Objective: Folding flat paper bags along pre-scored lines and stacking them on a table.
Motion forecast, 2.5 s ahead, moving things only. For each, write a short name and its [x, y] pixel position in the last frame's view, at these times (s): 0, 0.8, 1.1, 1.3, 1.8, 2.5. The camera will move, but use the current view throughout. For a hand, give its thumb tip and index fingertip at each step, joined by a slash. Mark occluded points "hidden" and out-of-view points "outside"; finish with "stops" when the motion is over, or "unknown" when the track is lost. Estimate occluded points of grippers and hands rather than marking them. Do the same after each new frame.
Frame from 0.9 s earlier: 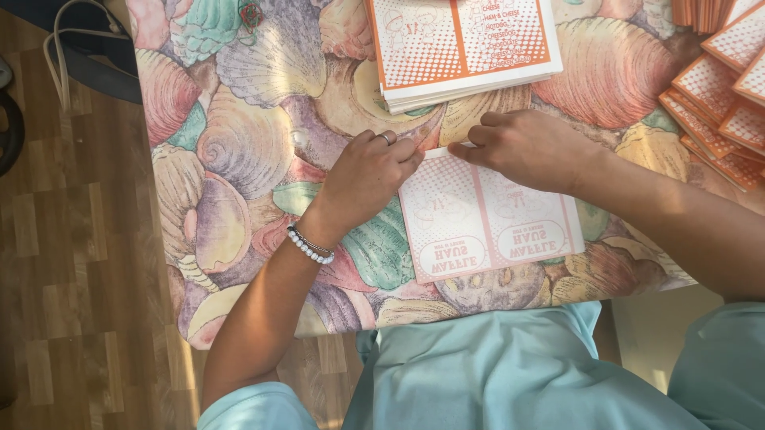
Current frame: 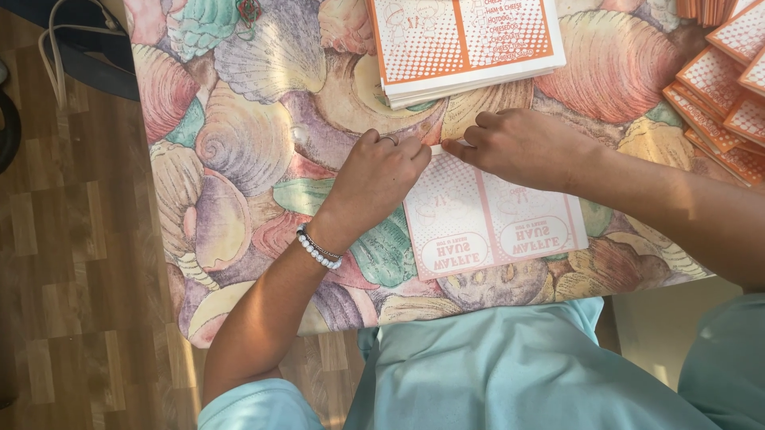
left hand: [409, 159]/[426, 154] [402, 166]/[423, 144] [402, 158]/[411, 156] [402, 155]/[403, 163] [408, 149]/[398, 164] [412, 158]/[405, 151]
right hand: [492, 153]/[460, 147] [489, 153]/[451, 147] [492, 154]/[448, 149] [488, 152]/[445, 149] [481, 145]/[427, 144] [486, 144]/[433, 146]

